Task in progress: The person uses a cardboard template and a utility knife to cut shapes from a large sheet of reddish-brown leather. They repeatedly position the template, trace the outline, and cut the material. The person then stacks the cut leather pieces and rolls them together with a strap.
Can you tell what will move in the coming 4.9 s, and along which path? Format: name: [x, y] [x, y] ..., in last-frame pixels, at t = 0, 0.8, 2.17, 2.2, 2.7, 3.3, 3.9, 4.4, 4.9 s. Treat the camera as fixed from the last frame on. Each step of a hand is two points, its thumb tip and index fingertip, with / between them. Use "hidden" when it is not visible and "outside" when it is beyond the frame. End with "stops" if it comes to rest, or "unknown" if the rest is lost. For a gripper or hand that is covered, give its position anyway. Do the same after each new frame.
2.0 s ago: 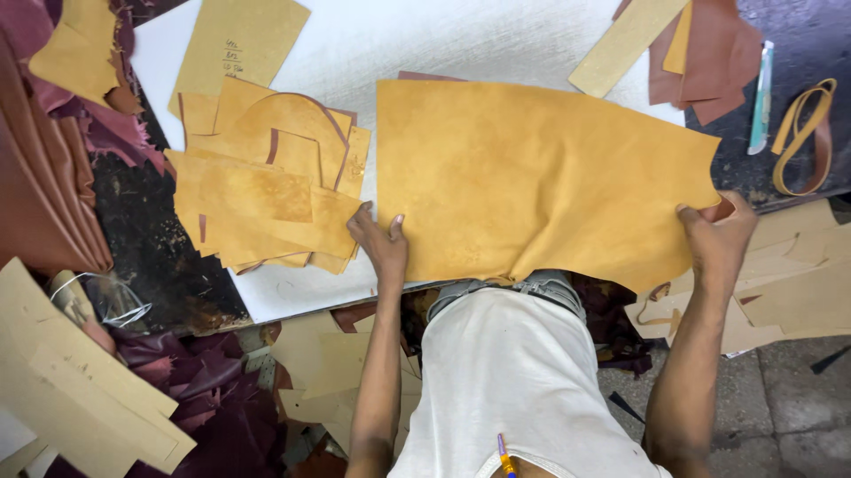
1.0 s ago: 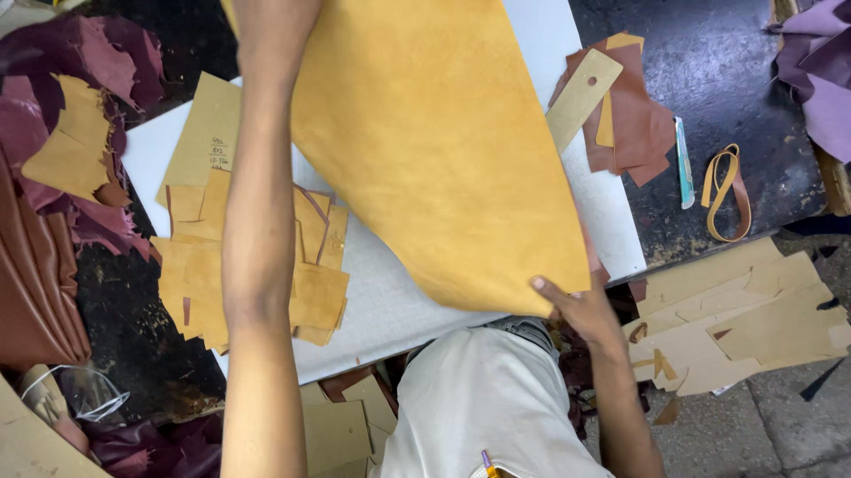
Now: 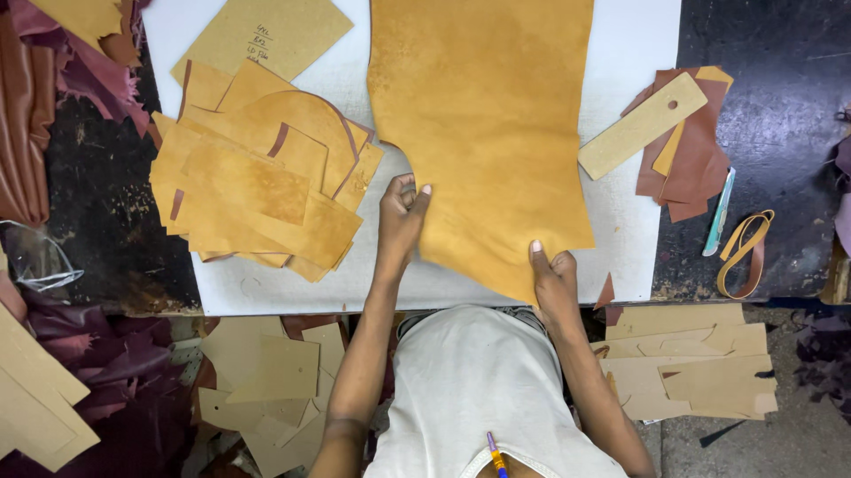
large yellow leather sheet: [485, 133] [493, 141] [481, 81] stops
large stack of cut leather pieces: [259, 173] [259, 173] [288, 169] [290, 165] [317, 158] [463, 133] [479, 197] [443, 196] [443, 196]
small stack of brown leather pieces: [685, 146] [685, 146] [685, 146] [685, 146] [685, 146] [685, 146] [685, 146] [675, 171] [776, 148]
left hand: [430, 189]/[428, 180] [366, 138]/[336, 120] [244, 220]/[247, 208] [243, 219]/[245, 207] [272, 207]/[266, 200] [342, 227]/[339, 202] [459, 274]/[484, 235] [439, 302]/[444, 264] [432, 297]/[437, 288]
right hand: [534, 246]/[523, 252] [519, 259]/[518, 263] [257, 195]/[241, 154] [257, 194]/[240, 155] [271, 183]/[263, 147] [479, 155]/[454, 140] [688, 271]/[685, 258] [658, 141]/[699, 117] [763, 126]/[784, 92]

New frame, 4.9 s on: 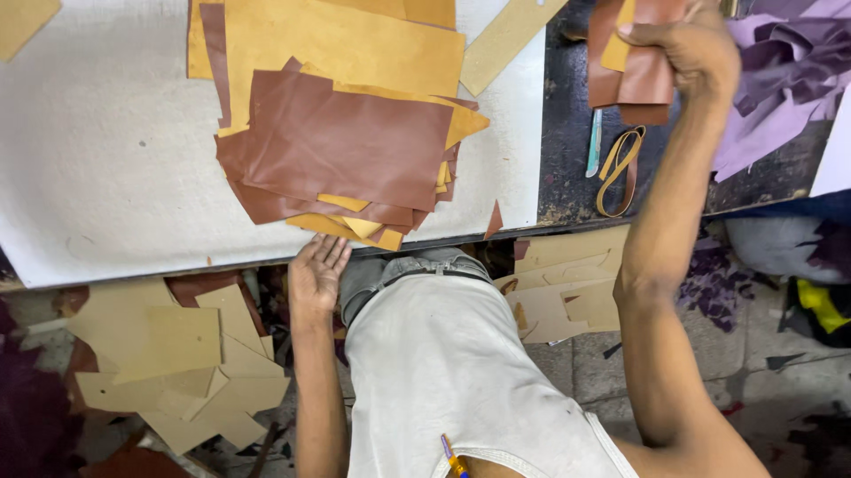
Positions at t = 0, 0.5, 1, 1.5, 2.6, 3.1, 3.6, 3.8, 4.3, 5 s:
large yellow leather sheet: [202, 40] [202, 40] [202, 40] outside outside outside outside outside outside outside
large stack of cut leather pieces: [346, 133] [346, 133] [396, 109] [386, 122] [363, 81] [273, 110] [267, 23] [280, 102] hidden hidden
small stack of brown leather pieces: [636, 56] [368, 129] [345, 137] [317, 65] hidden hidden hidden hidden hidden hidden
left hand: [319, 242]/[327, 233] [327, 216]/[337, 213] [336, 208]/[363, 217] [351, 163]/[357, 119] [346, 79]/[338, 9] [343, 28]/outside [331, 27]/outside [330, 129]/[341, 70] [331, 149]/[323, 96] [334, 84]/[335, 73]
right hand: [625, 31]/outside [399, 145]/[366, 89] [378, 251]/[331, 162] [381, 137]/[356, 90] [376, 101]/[359, 29] [373, 58]/outside [358, 21]/outside [358, 121]/[343, 45] [361, 180]/[366, 101] [355, 105]/[345, 22]

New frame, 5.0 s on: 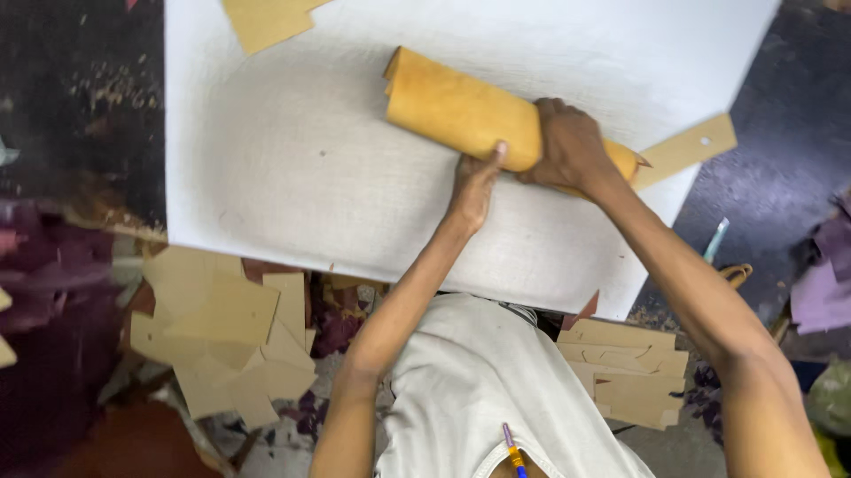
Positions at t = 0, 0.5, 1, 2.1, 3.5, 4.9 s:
large yellow leather sheet: [505, 127] [486, 231] [445, 212] [418, 212] [400, 212] [417, 215]
teal utility knife: [715, 242] [715, 242] [715, 242] [715, 242] [706, 267] [667, 269]
left hand: [501, 157]/[495, 141] [437, 272]/[490, 222] [421, 207]/[420, 188] [405, 204]/[362, 193] [383, 204]/[341, 202] [395, 201]/[365, 212]
right hand: [517, 183]/[535, 113] [499, 287]/[458, 233] [551, 291]/[556, 281] [639, 285]/[647, 286] [667, 284]/[695, 277] [628, 298]/[652, 270]

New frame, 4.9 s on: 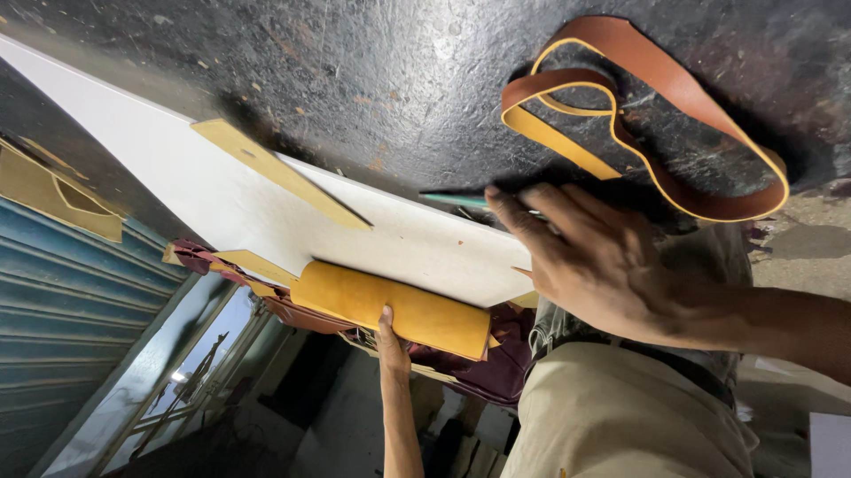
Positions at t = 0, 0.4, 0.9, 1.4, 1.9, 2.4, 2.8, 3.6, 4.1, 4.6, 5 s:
teal utility knife: [479, 203] [534, 222] [556, 232] [565, 231] [547, 233] [562, 229] [556, 222] [522, 160] [470, 166] [445, 179] [444, 171]
leather strap: [645, 117] [645, 117] [645, 117] [645, 117] [645, 117] [645, 117] [645, 117] [674, 118] [745, 181] stops
right hand: [543, 232]/[498, 187] [601, 245]/[557, 206] [629, 252]/[578, 219] [643, 252]/[593, 219] [614, 260]/[565, 223] [643, 259]/[594, 223] [632, 247]/[582, 214] [604, 150]/[567, 147] [555, 163]/[494, 155] [499, 174]/[448, 174] [506, 149]/[446, 142]

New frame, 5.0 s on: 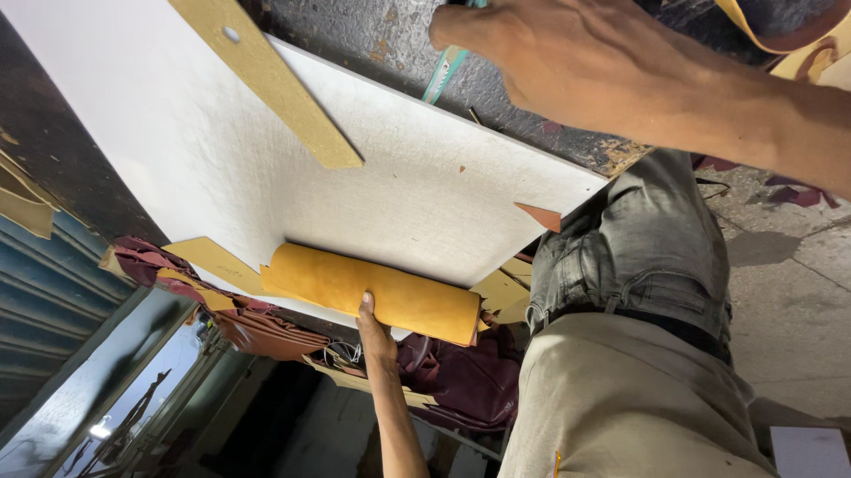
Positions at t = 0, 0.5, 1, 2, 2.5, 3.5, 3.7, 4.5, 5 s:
large yellow leather sheet: [372, 293] [372, 293] [372, 292] [372, 292] [372, 292] [372, 292] [374, 290] [374, 279] [375, 273]
teal utility knife: [449, 66] [461, 80] [518, 101] [469, 108] [528, 121] outside stops
thin metal rod: [475, 116] [475, 116] [475, 116] [475, 116] [475, 116] [555, 140] [556, 138] [551, 52] outside
left hand: [366, 297]/[374, 285] [366, 295]/[374, 285] [365, 295]/[373, 283] [366, 296]/[377, 285] [366, 297]/[378, 286] [366, 296]/[377, 283] [368, 296]/[376, 281] [372, 287]/[378, 266] [372, 281]/[368, 254]
right hand: [518, 34]/[454, 30] [517, 58]/[478, 31] [521, 69]/[513, 47] [466, 87]/[486, 69] [565, 100]/[536, 80] [612, 121]/[578, 115] [597, 116]/[574, 109] unknown

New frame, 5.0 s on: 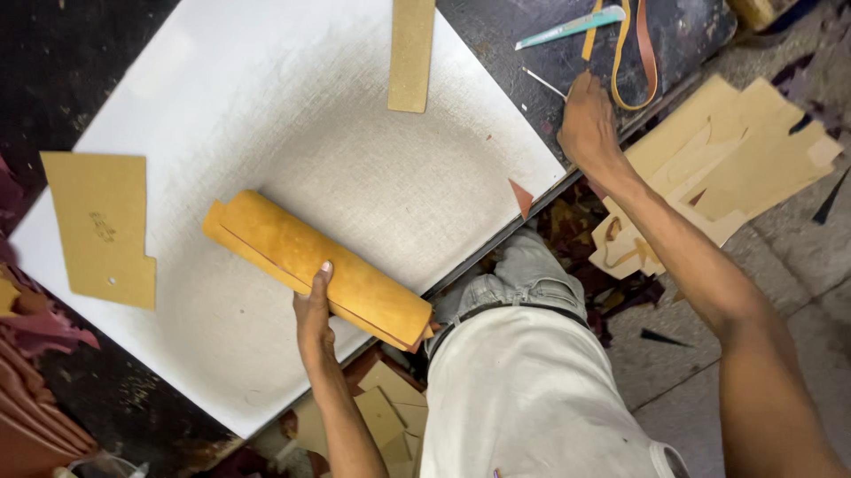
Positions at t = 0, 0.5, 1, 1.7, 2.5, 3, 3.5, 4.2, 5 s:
thin metal rod: [545, 84] [557, 110] [559, 135] [528, 107] [523, 75] [521, 68] [526, 79] stops
small white paper packet: hidden hidden hidden hidden [481, 54] [481, 54] [479, 53] [520, 91] [563, 133]
right hand: [575, 113]/[578, 88] [595, 106]/[569, 103] [587, 143]/[565, 137] [536, 127]/[529, 124] [544, 105]/[543, 100] [532, 107]/[536, 99] [482, 61]/[465, 33] [480, 59]/[475, 50] [577, 120]/[569, 111]

